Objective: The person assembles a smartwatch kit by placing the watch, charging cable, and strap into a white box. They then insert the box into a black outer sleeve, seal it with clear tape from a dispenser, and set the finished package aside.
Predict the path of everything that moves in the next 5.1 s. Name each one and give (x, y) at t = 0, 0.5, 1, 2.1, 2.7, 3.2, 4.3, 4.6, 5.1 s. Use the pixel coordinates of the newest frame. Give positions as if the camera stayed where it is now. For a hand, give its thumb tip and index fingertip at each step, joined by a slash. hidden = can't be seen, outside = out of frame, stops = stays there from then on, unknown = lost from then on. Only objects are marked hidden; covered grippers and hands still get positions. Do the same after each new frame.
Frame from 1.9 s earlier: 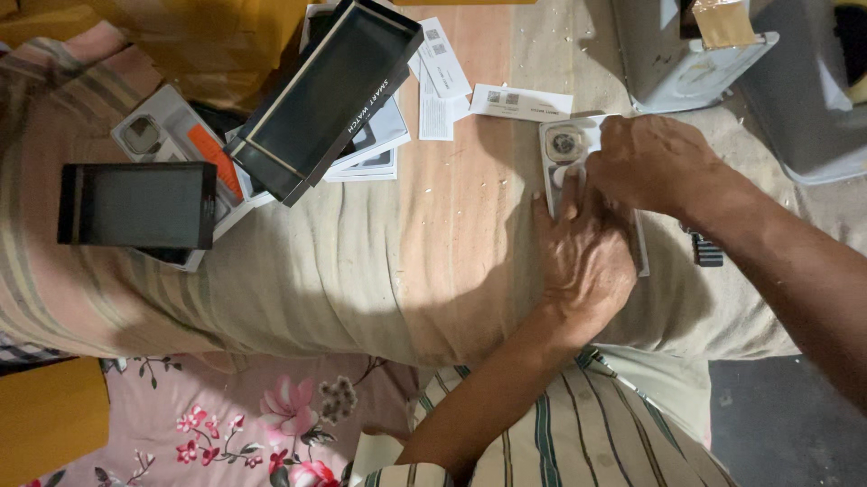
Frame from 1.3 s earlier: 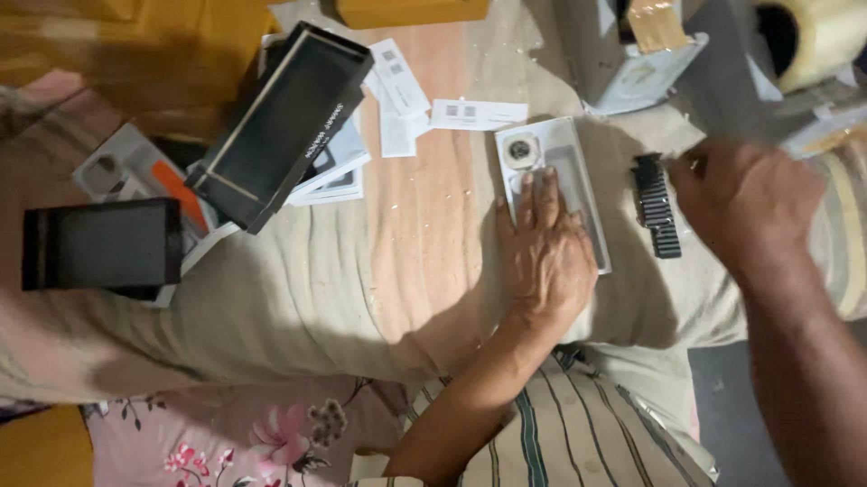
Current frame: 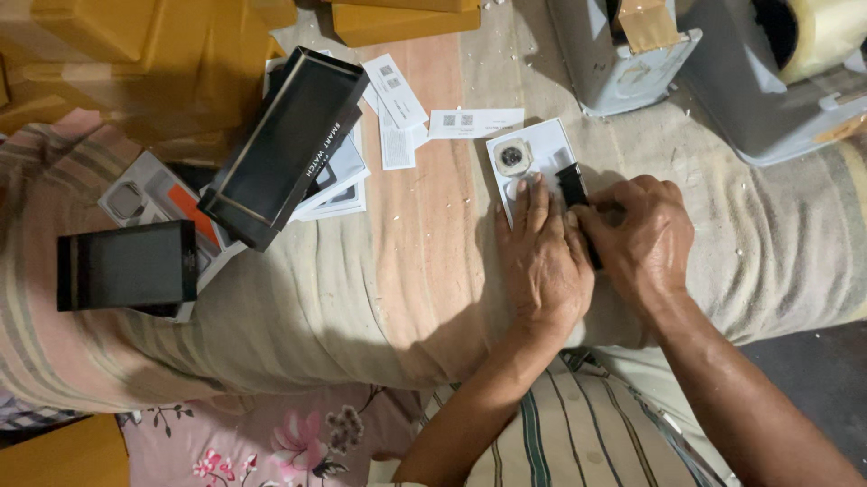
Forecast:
black watch strap: (580, 214) (575, 205) (574, 213) (564, 216) (567, 224) (566, 223) stops
left hand: (571, 216)/(551, 191) (567, 219)/(552, 192) (572, 221)/(550, 195) (576, 221)/(549, 191) (551, 235)/(530, 185) (533, 253)/(509, 219) (564, 213)/(511, 156) stops
right hand: (583, 211)/(598, 199) (578, 215)/(589, 203) (582, 227)/(576, 200) (585, 221)/(583, 201) (574, 222)/(577, 202) (571, 218)/(580, 201) (578, 220)/(578, 200) (582, 226)/(578, 206) (584, 259)/(580, 231)

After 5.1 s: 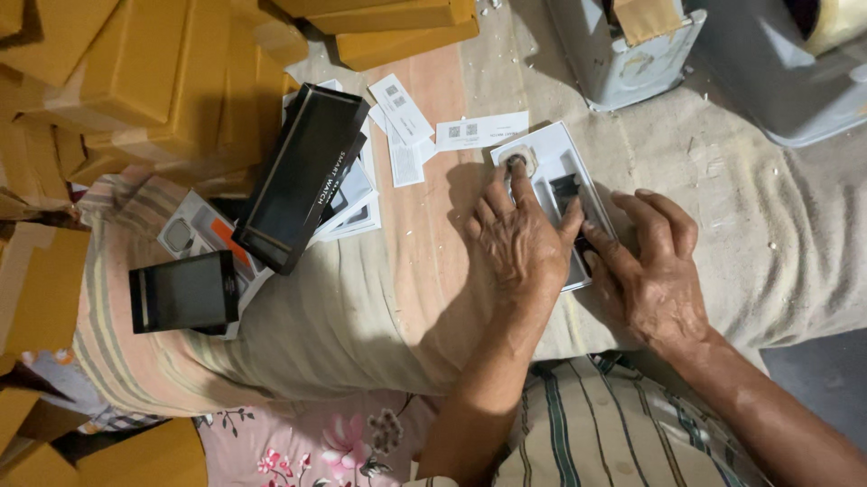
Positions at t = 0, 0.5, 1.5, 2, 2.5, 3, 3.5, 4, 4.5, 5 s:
black watch strap: (574, 221) (578, 226) (580, 226) (579, 226) (589, 219) (586, 240) (583, 240) (584, 220) stops
left hand: (578, 205)/(515, 164) (577, 205)/(513, 165) (577, 205)/(514, 163) (569, 203)/(513, 163) (597, 235)/(597, 213) (579, 235)/(599, 228) (565, 226)/(593, 219) (559, 220)/(584, 207) (499, 258)/(514, 222) (550, 282)/(577, 230)
right hand: (601, 260)/(593, 232) (610, 250)/(609, 230) (592, 206)/(625, 215) (594, 210)/(622, 210) (614, 250)/(627, 209) (610, 258)/(624, 224) (611, 247)/(624, 225) (589, 280)/(589, 246) (579, 294)/(599, 221) (588, 285)/(596, 209)

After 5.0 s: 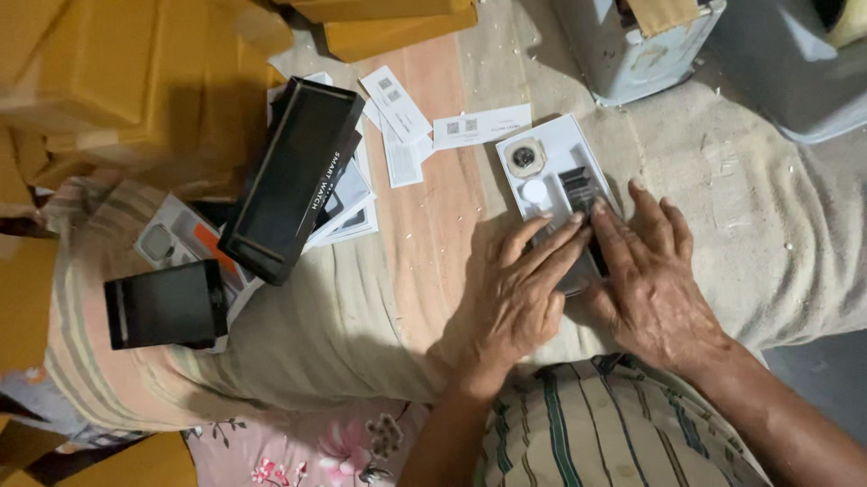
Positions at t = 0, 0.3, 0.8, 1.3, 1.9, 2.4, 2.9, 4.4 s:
black watch strap: (588, 216) (576, 215) (579, 223) (582, 217) (576, 201) (553, 174) hidden (623, 209)
white QR code leaflet: (481, 127) (481, 127) (481, 127) (481, 127) (481, 127) (481, 127) (481, 127) (646, 230)
left hand: (556, 284)/(584, 231) (552, 282)/(576, 238) (557, 280)/(585, 233) (562, 277)/(585, 236) (543, 281)/(549, 226) (548, 283)/(521, 228) (534, 269)/(515, 230) (663, 258)/(636, 244)
right hand: (594, 287)/(603, 208) (585, 269)/(600, 181) (598, 296)/(613, 211) (576, 277)/(606, 171) (553, 313)/(592, 204) (537, 310)/(573, 183) (527, 293)/(570, 177) (670, 213)/(668, 213)

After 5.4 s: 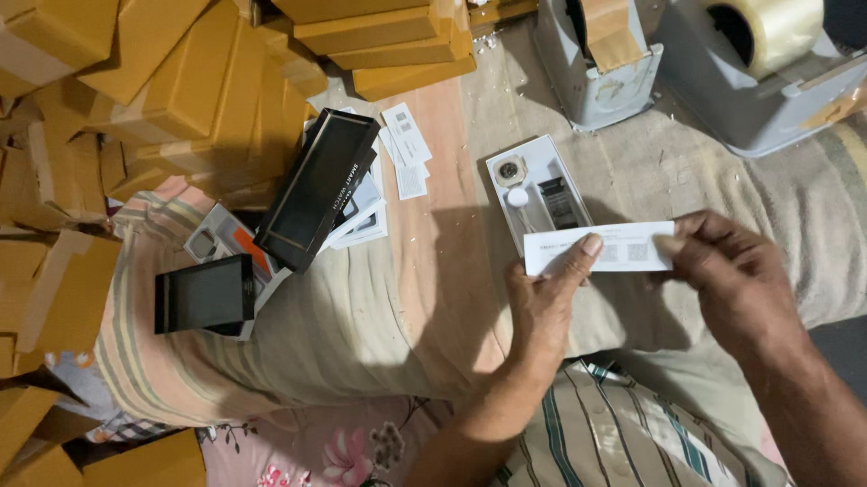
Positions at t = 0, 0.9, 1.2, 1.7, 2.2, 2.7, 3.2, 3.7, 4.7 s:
white plastic watch tray: (540, 206) (562, 190) (562, 183) (591, 80) (559, 167) (581, 209) (582, 208) (574, 163) (587, 209)
white QR code leaflet: (600, 249) (596, 252) (618, 291) (614, 293) (615, 292) (614, 288) (608, 285) (601, 285) (600, 293)
left hand: (590, 248)/(588, 250) (564, 195)/(526, 192) (586, 205)/(542, 136) (564, 105)/(587, 75) (568, 171)/(601, 130) (588, 238)/(597, 139) (575, 230)/(540, 165) (539, 167)/(536, 166) (568, 206)/(546, 184)
right hand: (662, 247)/(655, 246) (620, 235)/(601, 229) (630, 265)/(596, 241) (635, 269)/(605, 249) (632, 266)/(606, 255) (639, 267)/(612, 245) (636, 266)/(615, 250) (629, 271)/(615, 264) (627, 279)/(614, 270)

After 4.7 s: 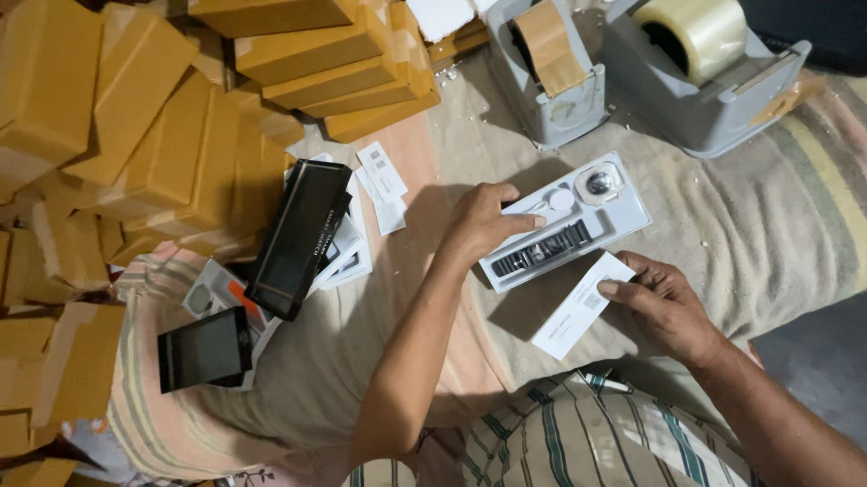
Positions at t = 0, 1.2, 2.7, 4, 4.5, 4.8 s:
white QR code leaflet: (583, 306) (579, 281) (548, 215) (525, 219) hidden hidden
black printed ULTRA box lid: hidden hidden hidden (804, 229) (531, 212) (534, 214)
left hand: (542, 222)/(520, 203) (592, 333)/(564, 249) (577, 273)/(569, 208) (742, 368)/(755, 333) (547, 266)/(511, 176) (550, 255)/(513, 170)
right hand: (609, 288)/(596, 280) (609, 274)/(596, 267) (612, 276)/(595, 273) (828, 174)/(803, 175) (670, 202)/(667, 181) (618, 234)/(634, 184)

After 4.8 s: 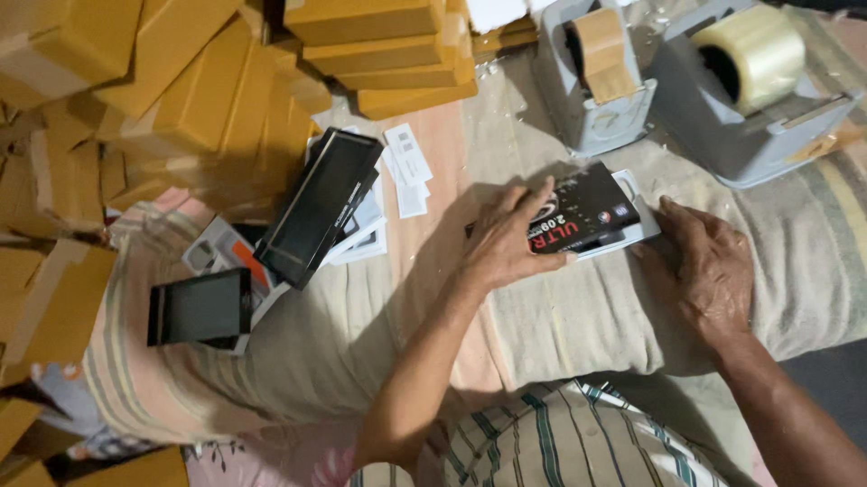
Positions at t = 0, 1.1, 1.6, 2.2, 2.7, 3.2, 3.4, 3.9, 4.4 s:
white plastic watch tray: (596, 227) (596, 248) hidden hidden hidden hidden hidden hidden hidden
black printed ULTRA box lid: (558, 219) (574, 229) stops
strip of clear tape: hidden hidden hidden hidden (769, 113) (805, 92) (807, 125) (792, 140) (799, 155)
left hand: (568, 262)/(544, 173) (591, 265)/(563, 185) (612, 281)/(599, 202) (605, 247)/(614, 238) (744, 47)/(705, 108) (753, 72)/(731, 104) (743, 92)/(723, 121) (730, 104)/(729, 112) (779, 152)/(766, 181)
right hand: (640, 251)/(664, 205) (644, 251)/(684, 197) (640, 276)/(661, 217) (855, 146)/(864, 124) (794, 98)/(780, 111) (850, 90)/(855, 108) (851, 119)/(840, 138) (861, 151)/outside (817, 172)/(815, 162)

